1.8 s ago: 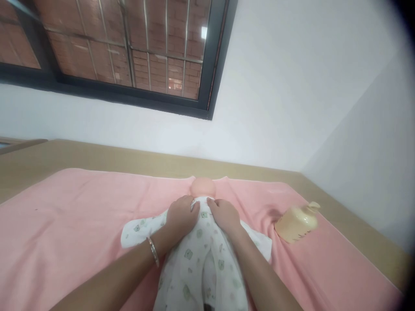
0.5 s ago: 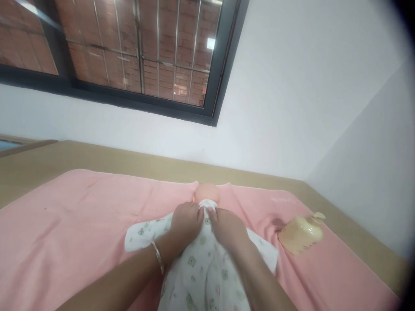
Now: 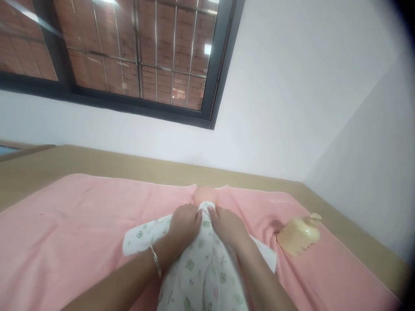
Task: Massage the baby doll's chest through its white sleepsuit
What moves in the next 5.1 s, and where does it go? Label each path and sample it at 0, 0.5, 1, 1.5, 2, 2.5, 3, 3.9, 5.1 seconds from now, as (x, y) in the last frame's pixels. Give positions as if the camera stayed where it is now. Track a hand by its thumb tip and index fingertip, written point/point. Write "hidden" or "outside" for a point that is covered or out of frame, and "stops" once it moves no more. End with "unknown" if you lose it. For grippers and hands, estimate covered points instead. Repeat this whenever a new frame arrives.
left hand: (198, 210)/(196, 218) (197, 211)/(195, 217) (198, 210)/(195, 217) (199, 210)/(196, 217) (199, 209)/(197, 217) (198, 206)/(195, 215) (248, 306)/(246, 291) (244, 296)/(248, 287) unknown
right hand: (210, 207)/(213, 219) (207, 210)/(213, 220) (207, 214)/(210, 220) (208, 208)/(213, 220) (208, 208)/(213, 219) (219, 207)/(218, 219) (200, 221)/(194, 206) (192, 227)/(189, 210) (194, 226)/(190, 213)

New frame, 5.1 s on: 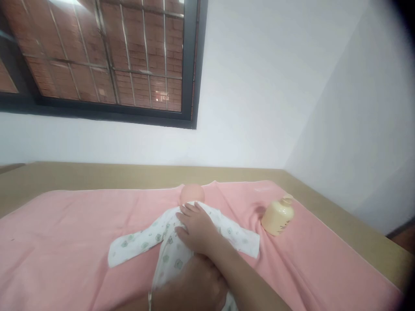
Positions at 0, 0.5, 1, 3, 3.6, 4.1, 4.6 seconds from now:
right hand: (179, 225)/(175, 214) (179, 218)/(179, 199) (247, 176)/(246, 167) (204, 229)/(188, 199) (226, 190)/(192, 196) (221, 204)/(184, 197) (213, 203)/(176, 201)

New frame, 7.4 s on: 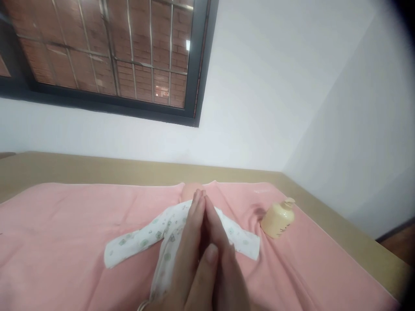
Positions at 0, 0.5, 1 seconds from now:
left hand: (213, 242)/(208, 199) (180, 206)/(182, 180) outside/(263, 250)

